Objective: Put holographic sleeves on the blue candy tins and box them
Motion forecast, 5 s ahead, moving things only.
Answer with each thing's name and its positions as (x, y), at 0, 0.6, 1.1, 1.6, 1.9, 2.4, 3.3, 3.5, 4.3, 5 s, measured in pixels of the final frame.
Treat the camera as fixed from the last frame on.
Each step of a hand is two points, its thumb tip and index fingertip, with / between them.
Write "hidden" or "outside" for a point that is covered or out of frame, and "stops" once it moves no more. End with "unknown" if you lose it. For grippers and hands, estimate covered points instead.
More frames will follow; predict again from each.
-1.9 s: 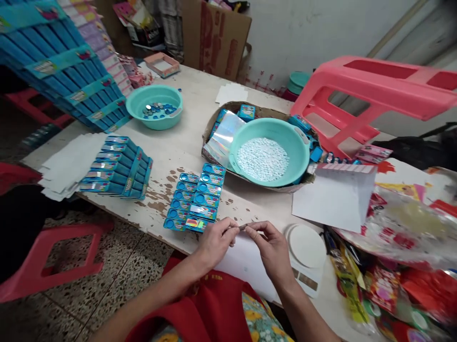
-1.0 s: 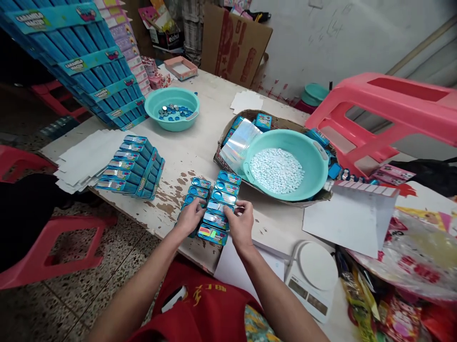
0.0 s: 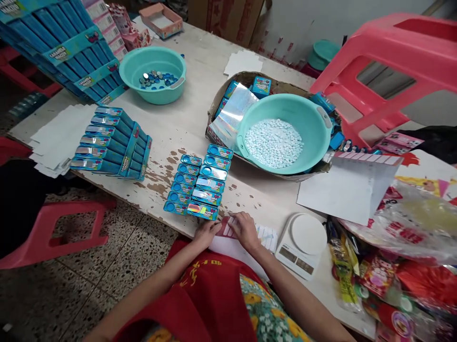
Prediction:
holographic sticker sheet: (241, 242) (249, 245) (249, 240) (251, 243) (248, 242) (247, 244) (241, 242) (241, 242) (241, 242) (248, 308)
holographic sticker strip: hidden hidden hidden hidden hidden (248, 225) (206, 169) (206, 170) (213, 172) (213, 172)
left hand: (220, 225)/(221, 227) (221, 223)/(219, 233) (221, 223)/(221, 231) (222, 221)/(221, 230) (222, 221)/(223, 227) (223, 230)/(228, 226) (196, 164)/(199, 164) (196, 163)/(199, 163) (179, 179)/(189, 178) (222, 251)/(221, 257)
right hand: (230, 223)/(230, 218) (228, 224)/(225, 212) (226, 224)/(225, 210) (228, 229)/(224, 217) (230, 226)/(229, 226) (259, 227)/(259, 229) (215, 170)/(216, 172) (214, 170)/(215, 172) (232, 187)/(239, 175) (254, 318)/(241, 306)

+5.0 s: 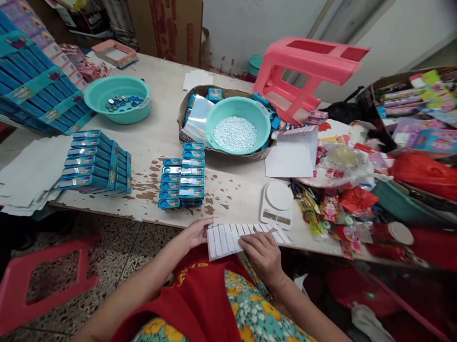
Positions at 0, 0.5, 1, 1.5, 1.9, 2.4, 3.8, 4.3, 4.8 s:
holographic sticker sheet: (239, 240) (258, 287) (232, 299) (181, 319) (142, 312) (114, 334) (131, 323) (163, 295) (208, 238)
left hand: (216, 219)/(216, 225) (222, 276)/(227, 258) (190, 289)/(198, 261) (129, 299)/(121, 250) (76, 323)/(76, 273) outside/(75, 308) (78, 329)/(89, 325) (119, 281)/(128, 270) (179, 232)/(178, 235)
right hand: (246, 248)/(235, 244) outside/(302, 317) (274, 288)/(264, 271) (227, 282)/(237, 248) (221, 271)/(221, 245) (172, 299)/(180, 283) (162, 294)/(162, 292) (199, 266)/(198, 253) (238, 223)/(235, 225)

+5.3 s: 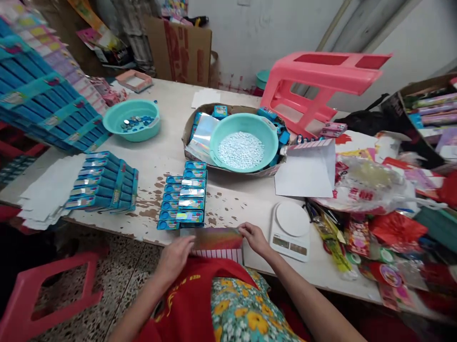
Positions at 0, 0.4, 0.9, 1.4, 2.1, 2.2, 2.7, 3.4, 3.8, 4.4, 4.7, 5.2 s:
holographic sticker strip: hidden hidden hidden (250, 231) (188, 175) (188, 174) (193, 175) stops
left hand: (193, 243)/(199, 237) (238, 228)/(236, 233) (236, 224)/(235, 231) (242, 217)/(246, 215) (177, 172)/(179, 171) (177, 171)/(179, 170) (182, 172)/(184, 171) (181, 226)/(182, 235) (232, 224)/(231, 226) stops
right hand: (240, 229)/(238, 231) (249, 228)/(245, 222) (243, 238)/(238, 226) (256, 227)/(258, 230) (193, 170)/(195, 172) (193, 169)/(195, 171) (195, 170)/(199, 170) (229, 204)/(230, 200) (238, 226)/(236, 222) (239, 233)/(236, 222) (238, 238)/(235, 228) (238, 229)/(237, 226)

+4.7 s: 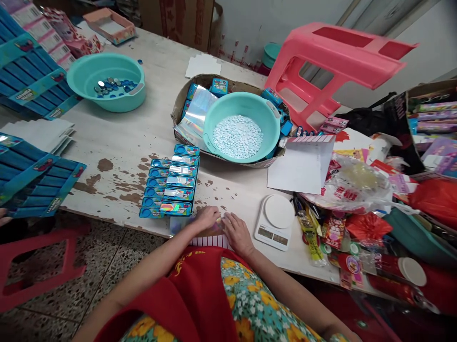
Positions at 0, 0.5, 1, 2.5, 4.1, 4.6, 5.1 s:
row of blue candy tins: (181, 180) (181, 180) (181, 180) (181, 180) (77, 192) (78, 187) (79, 184)
holographic sticker strip: hidden hidden hidden (175, 147) (18, 147) stops
left hand: (219, 215)/(218, 219) (220, 215)/(219, 218) (219, 214)/(219, 218) (169, 148)/(171, 145) (35, 186)/(57, 173) unknown
right hand: (225, 230)/(222, 221) (226, 221)/(224, 219) (226, 223)/(223, 219) (186, 147)/(187, 152) unknown

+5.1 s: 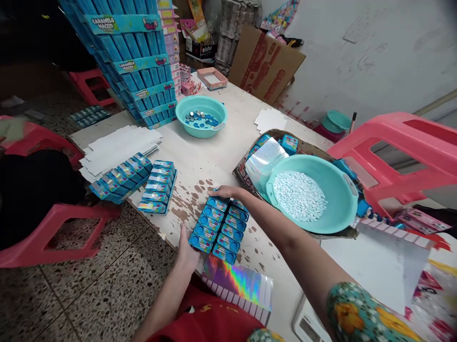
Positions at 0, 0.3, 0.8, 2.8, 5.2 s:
row of blue candy tins: (209, 224) (201, 221) (228, 242) (207, 218) hidden
row of blue candy tins: (231, 234) (231, 234) (231, 234) (257, 258) (244, 215)
left hand: (188, 225)/(201, 225) (185, 228)/(193, 224) (209, 243)/(217, 237) unknown
right hand: (206, 195)/(215, 198) (196, 186)/(210, 192) (227, 197)/(239, 203) (288, 245)/(285, 228) (268, 239)/(261, 242)

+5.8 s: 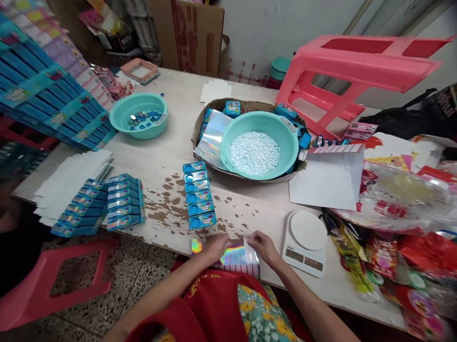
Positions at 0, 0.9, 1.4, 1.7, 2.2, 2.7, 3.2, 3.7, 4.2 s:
holographic sticker sheet: (227, 256) (215, 249) (216, 250) (210, 251) (210, 251) (210, 251) (215, 251) (213, 249) hidden
holographic sticker strip: hidden hidden hidden (239, 242) (197, 220) (201, 221) (205, 219) stops
left hand: (233, 244)/(230, 246) (227, 233)/(226, 239) (227, 232)/(227, 236) (235, 244)/(239, 243) (187, 227)/(189, 224) (188, 225)/(187, 223) (201, 245)/(202, 245) (219, 235)/(217, 243) unknown
right hand: (247, 241)/(251, 242) (230, 245)/(229, 231) (236, 245)/(235, 247) (238, 242)/(243, 244) (198, 223)/(200, 223) (204, 220)/(211, 215) (226, 235)/(232, 231) (227, 244)/(222, 233) (231, 244)/(232, 247)

